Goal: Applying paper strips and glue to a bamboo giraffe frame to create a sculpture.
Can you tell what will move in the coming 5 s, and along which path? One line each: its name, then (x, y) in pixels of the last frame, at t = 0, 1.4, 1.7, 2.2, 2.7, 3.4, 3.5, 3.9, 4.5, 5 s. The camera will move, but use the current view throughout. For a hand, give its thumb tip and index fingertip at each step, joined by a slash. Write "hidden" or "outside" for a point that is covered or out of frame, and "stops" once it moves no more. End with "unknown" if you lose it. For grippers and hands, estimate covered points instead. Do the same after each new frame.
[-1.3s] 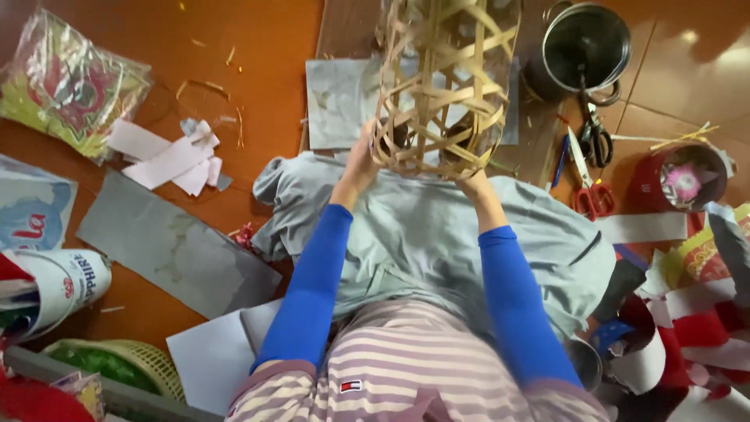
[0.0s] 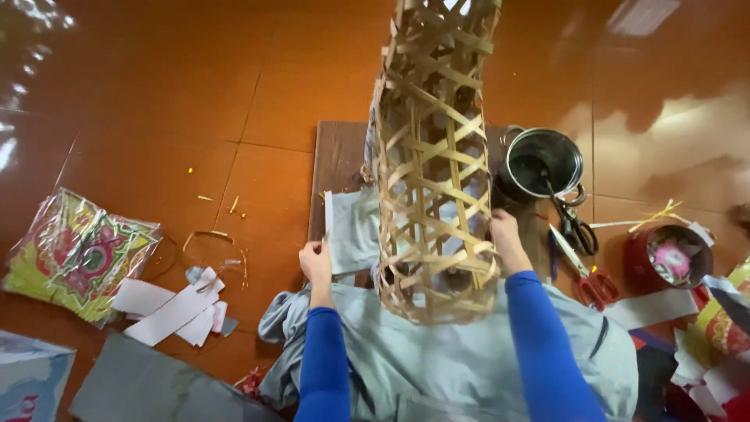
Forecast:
woven bamboo giraffe frame: (434, 164) (412, 172) (421, 167) (426, 144) (423, 173) (392, 170) (393, 164) (391, 168) (392, 182) (387, 176)
gray glued paper sheet: (357, 231) (449, 190) (341, 208) (329, 263) (480, 252) (395, 234) (394, 225) (391, 231) (390, 231) (392, 251)
left hand: (325, 239)/(320, 242) (311, 258)/(308, 236) (312, 242)/(308, 220) (345, 215)/(336, 184) (358, 254)/(366, 215) (385, 259)/(397, 224) (384, 259)/(384, 215) (381, 238)/(318, 194) (370, 218)/(363, 180) (362, 217)/(348, 180)
right hand: (480, 216)/(484, 218) (557, 222)/(549, 186) (514, 132)/(505, 102) (457, 110)/(440, 84) (408, 181)/(391, 149) (424, 288)/(405, 224) (411, 281)/(399, 224) (388, 276)/(382, 229) (390, 279)/(387, 232) (419, 351)/(415, 314)

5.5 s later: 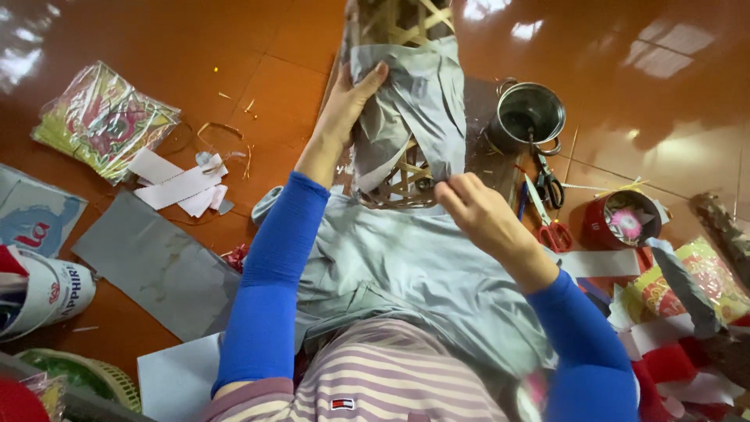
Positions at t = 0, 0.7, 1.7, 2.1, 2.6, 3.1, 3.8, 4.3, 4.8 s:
woven bamboo giraffe frame: (404, 76) (315, 37) (318, 53) (362, 36) (470, 97) (475, 98) (442, 116) (425, 135) (409, 113)
gray glued paper sheet: (408, 108) (392, 74) (406, 80) (405, 92) (454, 167) (458, 171) (442, 124) (422, 140) (389, 144)
left hand: (384, 71)/(379, 55) (322, 85)/(315, 78) (335, 100)/(324, 93) (333, 77)/(319, 61) (442, 129)/(416, 63) (451, 126)/(430, 70) (384, 117)/(386, 97) (386, 208)/(382, 176) (378, 204)/(372, 187)
right hand: (449, 207)/(439, 191) (426, 157)/(438, 156) (450, 158)/(459, 147) (456, 200)/(454, 200) outside outside (449, 207)/(456, 181) (434, 211)/(440, 196) (424, 215)/(451, 188)

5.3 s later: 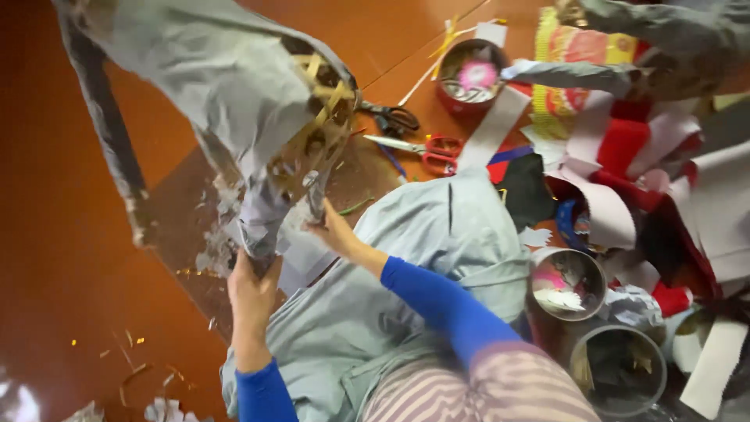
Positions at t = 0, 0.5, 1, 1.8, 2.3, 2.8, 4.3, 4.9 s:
woven bamboo giraffe frame: (223, 82) (328, 79) (238, 97) (199, 188) (170, 189) stops
dark gray folded paper: (527, 191) (527, 191) (527, 191) (524, 157) hidden hidden (312, 192) (312, 192)
long white and red paper strip: hidden hidden hidden hidden hidden hidden (172, 403) (424, 237)
left hand: (278, 259)/(263, 247) (299, 259)/(279, 225) (308, 301)/(266, 255) (281, 295)/(283, 280) (326, 319)/(324, 307) (227, 362)/(229, 361) (178, 409)/(178, 411) (310, 353)/(306, 327)
right hand: (306, 223)/(311, 199) (304, 234)/(295, 225) (290, 274)/(284, 268) (459, 167)/(457, 160) (528, 168)/(530, 165) unknown

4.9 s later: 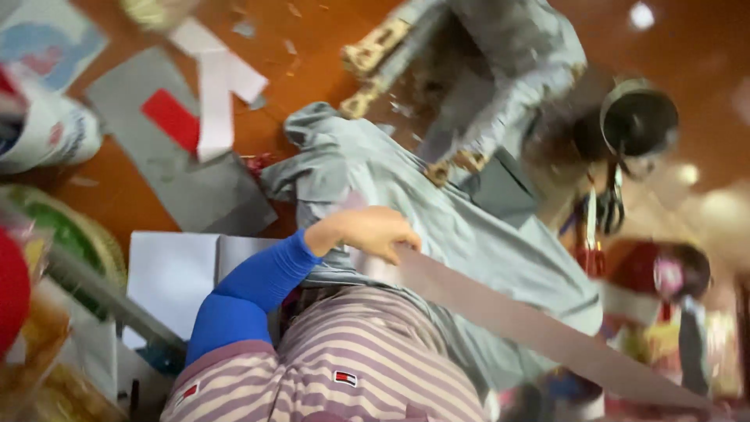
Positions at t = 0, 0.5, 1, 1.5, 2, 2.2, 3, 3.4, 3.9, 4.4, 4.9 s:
woven bamboo giraffe frame: (510, 53) (510, 53) (510, 53) (507, 63) (492, 62) (492, 65) (509, 64) (503, 64) (524, 92) (534, 92) (456, 88)
dark gray folded paper: (502, 188) (502, 188) (516, 200) stops
long white and red paper strip: (516, 322) (435, 312) stops
left hand: (399, 265)/(420, 252) (423, 204)/(427, 197) (398, 149)/(396, 141) (441, 178)/(469, 188) (445, 179)/(474, 194) (442, 182)/(471, 198) (438, 170)/(471, 191) (452, 231)/(448, 246) (493, 143)/(498, 141) (478, 156)/(477, 140) (251, 163)/(252, 171)
right hand: (535, 288)/(544, 272) (587, 362)/(610, 358) (463, 227)/(474, 220) (463, 203)/(477, 184) (452, 195)/(449, 197) (450, 197)/(450, 204) (468, 270)/(454, 263) outside/(478, 396) (453, 202)/(466, 191) (451, 191)/(474, 173) (447, 202)/(451, 203)

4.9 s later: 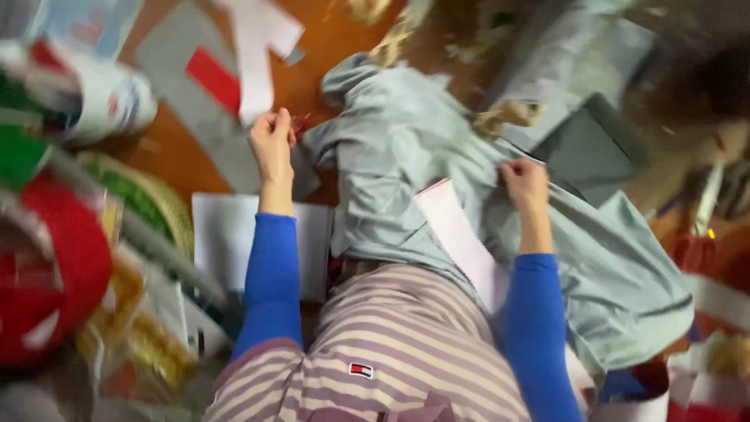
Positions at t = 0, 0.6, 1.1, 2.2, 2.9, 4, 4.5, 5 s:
green-covered notebook with white pages: (252, 249) (264, 223) (261, 226) (311, 201) (295, 218) (257, 274) (362, 167) (317, 203)
white paper sheet: hidden hidden hidden hidden hidden (341, 168) (358, 176) (538, 131)
left hand: (285, 110)/(287, 120) (272, 178)/(280, 170) (280, 186)/(274, 172) (319, 82)/(317, 85) (316, 84)/(320, 81) (300, 99)/(319, 89) (342, 101)/(343, 96) (324, 112)/(325, 95)
right hand: (502, 165)/(507, 166) (510, 137)/(508, 143) (513, 139)/(514, 139) (343, 253)/(339, 235) (347, 231)/(349, 225) (372, 189)/(387, 193) (383, 179)/(386, 178) (572, 187)/(572, 171)

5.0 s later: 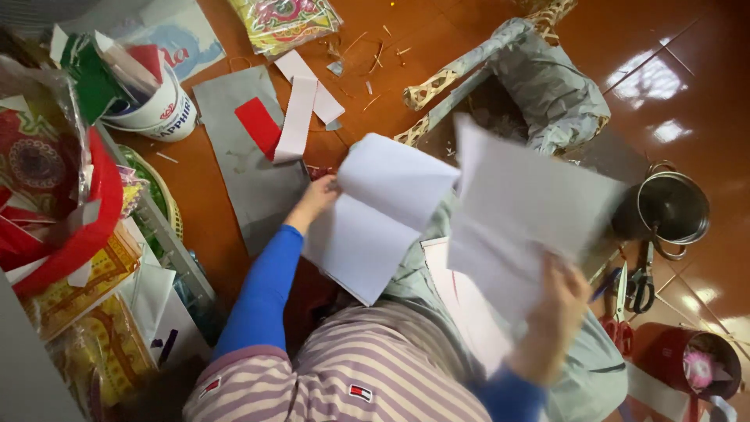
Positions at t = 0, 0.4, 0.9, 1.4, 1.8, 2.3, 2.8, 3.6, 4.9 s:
green-covered notebook with white pages: (377, 217) (284, 261) (248, 259) stops
white paper sheet: (521, 217) (564, 246) (530, 246) (480, 257) (489, 250) (511, 255) (469, 298) (414, 240) (410, 239)
left hand: (344, 191)/(348, 180) (245, 219)/(247, 216) (268, 203)/(260, 202) (422, 193)/(435, 176) (443, 200)/(441, 191) (484, 263)/(483, 253) (494, 257)/(497, 249) (420, 192)/(425, 182) (402, 227)/(404, 205)
right hand: (547, 258)/(545, 249) (596, 285)/(594, 275) (556, 278)/(551, 270) (519, 277)/(510, 271) (530, 263)/(530, 256) (488, 257)/(495, 250) (514, 243)/(511, 245) (494, 207)/(491, 208) (472, 245)/(471, 249)

